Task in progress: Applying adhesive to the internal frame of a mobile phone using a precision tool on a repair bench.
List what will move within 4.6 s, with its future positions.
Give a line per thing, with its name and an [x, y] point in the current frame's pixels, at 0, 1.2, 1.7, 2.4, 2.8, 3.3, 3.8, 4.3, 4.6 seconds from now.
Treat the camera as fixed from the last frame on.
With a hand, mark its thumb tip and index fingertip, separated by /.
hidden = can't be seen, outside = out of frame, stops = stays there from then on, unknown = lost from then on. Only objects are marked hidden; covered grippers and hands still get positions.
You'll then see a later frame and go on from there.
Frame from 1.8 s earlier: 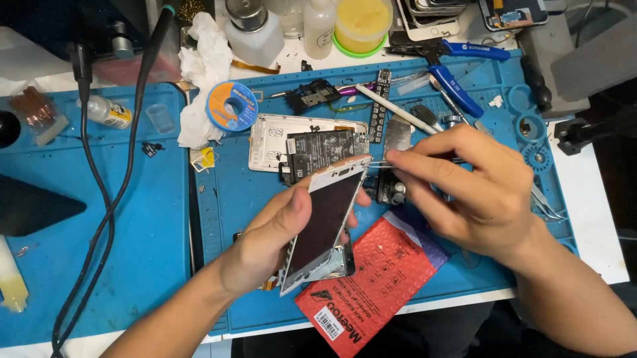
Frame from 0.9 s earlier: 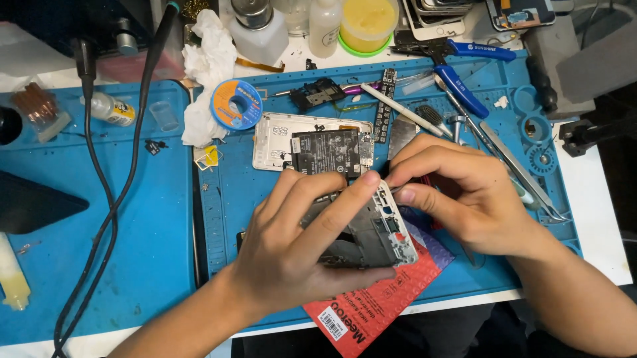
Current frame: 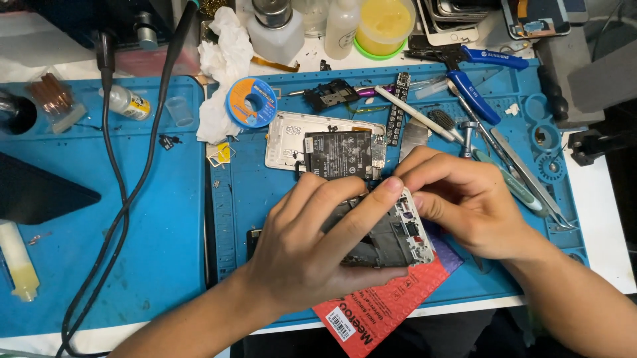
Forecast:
white phone frame with grey metal back: [381, 236] [375, 250] [368, 252] [361, 236] [345, 221] [346, 214] [349, 210] [362, 197] [373, 186]
left hand: [412, 268]/[393, 185] [370, 216]/[389, 203] [362, 214]/[367, 201] [335, 197]/[342, 186] [309, 174]/[315, 166] [306, 169]/[310, 159] [305, 169]/[308, 159] [306, 168]/[307, 158] [306, 157]/[307, 152]
right hand: [412, 201]/[400, 194] [402, 206]/[382, 193] [397, 214]/[376, 194] [412, 198]/[387, 190] [430, 164]/[406, 167] [474, 143]/[424, 165] [411, 194]/[395, 169] [409, 214]/[402, 189] [412, 198]/[414, 184]

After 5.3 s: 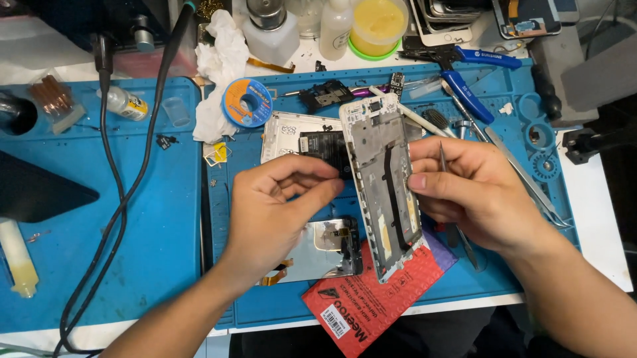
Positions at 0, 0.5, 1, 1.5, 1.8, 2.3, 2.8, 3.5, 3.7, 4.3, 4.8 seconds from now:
white phone frame with grey metal back: [381, 186] [373, 185] [362, 176] [344, 141] [319, 125] [294, 117] [279, 120] [282, 129] [282, 129] [289, 131] [296, 129]
straight metal tweezers: [444, 165] [438, 168] [445, 177] [437, 182] hidden hidden hidden hidden hidden hidden hidden
left hand: [342, 188]/[337, 175] [331, 182]/[339, 168] [329, 181]/[324, 160] [343, 193]/[349, 168] [344, 195]/[351, 163] [326, 178]/[324, 142] [331, 178]/[332, 138] [334, 181]/[336, 144] [334, 182]/[336, 142] [332, 183]/[326, 142] [334, 184]/[324, 143]
right hand: [414, 180]/[399, 167] [408, 183]/[394, 168] [407, 193]/[401, 183] [401, 198]/[396, 189] [424, 170]/[397, 168] [408, 183]/[387, 161] [397, 193]/[377, 168] [390, 191]/[372, 169] [391, 189]/[372, 170] [391, 190]/[371, 176] [396, 196]/[372, 179]

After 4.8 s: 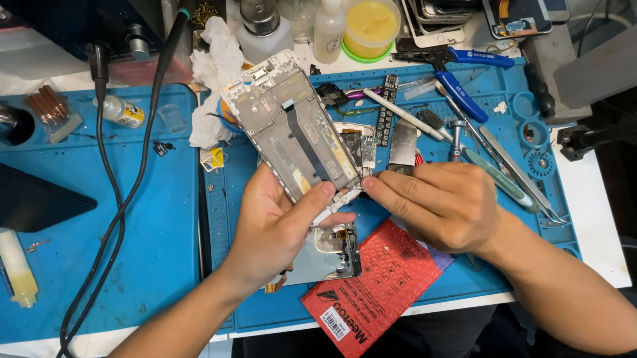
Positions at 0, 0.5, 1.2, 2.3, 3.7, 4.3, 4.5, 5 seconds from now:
white phone frame with grey metal back: [292, 134] [299, 134] [317, 164] [312, 163] [335, 183] [336, 186] [333, 187] [347, 217]
straight metal tweezers: hidden hidden hidden [365, 168] [378, 160] [379, 163] [385, 166] [455, 165]
left hand: [330, 188]/[319, 147] [334, 187]/[327, 151] [348, 196]/[353, 175] [345, 201]/[360, 180] [350, 222]/[366, 207] [356, 219]/[369, 212] [333, 190]/[366, 211] [357, 221]/[375, 173]
right hand: [391, 198]/[368, 182] [396, 197]/[375, 181] [416, 191]/[395, 161] [402, 178]/[371, 160] [419, 171]/[387, 153] [420, 174]/[384, 158] [411, 171]/[387, 156] [431, 186]/[444, 202]

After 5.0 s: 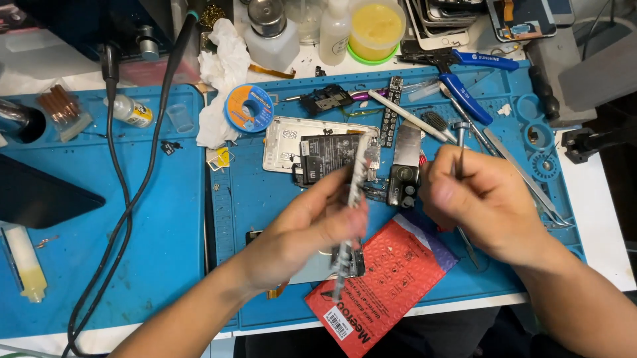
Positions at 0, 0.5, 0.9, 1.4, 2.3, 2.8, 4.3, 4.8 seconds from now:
white phone frame with grey metal back: [350, 217] [358, 203] [356, 217] [347, 233] [336, 218] [341, 226] [330, 231] [339, 239]
straight metal tweezers: [459, 166] [445, 181] [437, 184] [417, 175] [381, 160] [380, 164] [426, 177] [421, 186]
left hand: [360, 221]/[379, 174] [364, 211]/[357, 167] [370, 224]/[369, 172] [364, 233]/[385, 196] [348, 216]/[351, 140] [358, 225]/[357, 146] [344, 228]/[359, 149] [352, 238]/[374, 165]
right hand: [434, 187]/[447, 203] [395, 208]/[444, 204] [391, 207]/[434, 207] [457, 167]/[422, 158] [403, 185]/[390, 157] [400, 192]/[390, 161] [413, 186]/[390, 160] [405, 196]/[381, 169]

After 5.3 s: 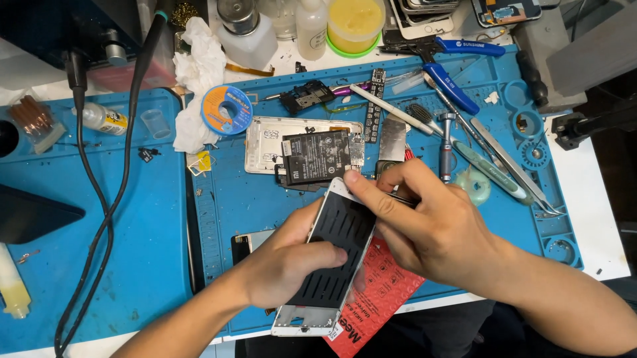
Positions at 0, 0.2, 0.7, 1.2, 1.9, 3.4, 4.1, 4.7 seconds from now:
white phone frame with grey metal back: [327, 257] [328, 259] [322, 259] [325, 255] [320, 230] [323, 244] [336, 235] [342, 240]
straight metal tweezers: [402, 198] [400, 198] [394, 183] [396, 185] [391, 178] [367, 191] [372, 186] [367, 192]
left hand: [341, 256]/[350, 235] [344, 249]/[354, 234] [344, 244]/[372, 239] [344, 240]/[358, 233] [328, 216]/[338, 152] [305, 222]/[355, 162] [336, 231]/[355, 155] [346, 235]/[352, 155]
right hand: [383, 208]/[357, 180] [382, 206]/[357, 181] [394, 192]/[358, 174] [389, 198]/[359, 173] [384, 195]/[362, 159] [369, 203]/[361, 166] [375, 197]/[370, 175] [367, 205]/[360, 179]

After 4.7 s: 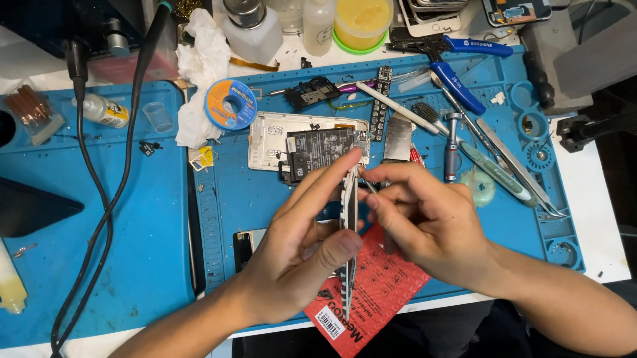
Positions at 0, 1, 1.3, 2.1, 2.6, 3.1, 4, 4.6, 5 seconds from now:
white phone frame with grey metal back: [349, 239] [343, 230] [341, 230] [340, 232] [358, 247] [353, 253] [325, 208] [330, 210] [331, 212]
straight metal tweezers: [373, 191] [367, 200] [365, 200] [387, 180] [415, 190] [408, 196] [395, 206] [391, 211] [390, 210]
left hand: [355, 235]/[359, 153] [338, 226]/[343, 144] [337, 222]/[342, 144] [332, 226]/[341, 144] [359, 248]/[368, 160] [345, 238]/[366, 161] [303, 200]/[310, 122] [309, 208]/[312, 127] [311, 208]/[313, 128]
right hand: [373, 204]/[366, 178] [367, 214]/[356, 185] [366, 215]/[358, 189] [382, 190]/[381, 162] [370, 195]/[371, 196] [394, 187]/[397, 198] [377, 204]/[356, 179] [372, 207]/[359, 196] [370, 209]/[365, 199]

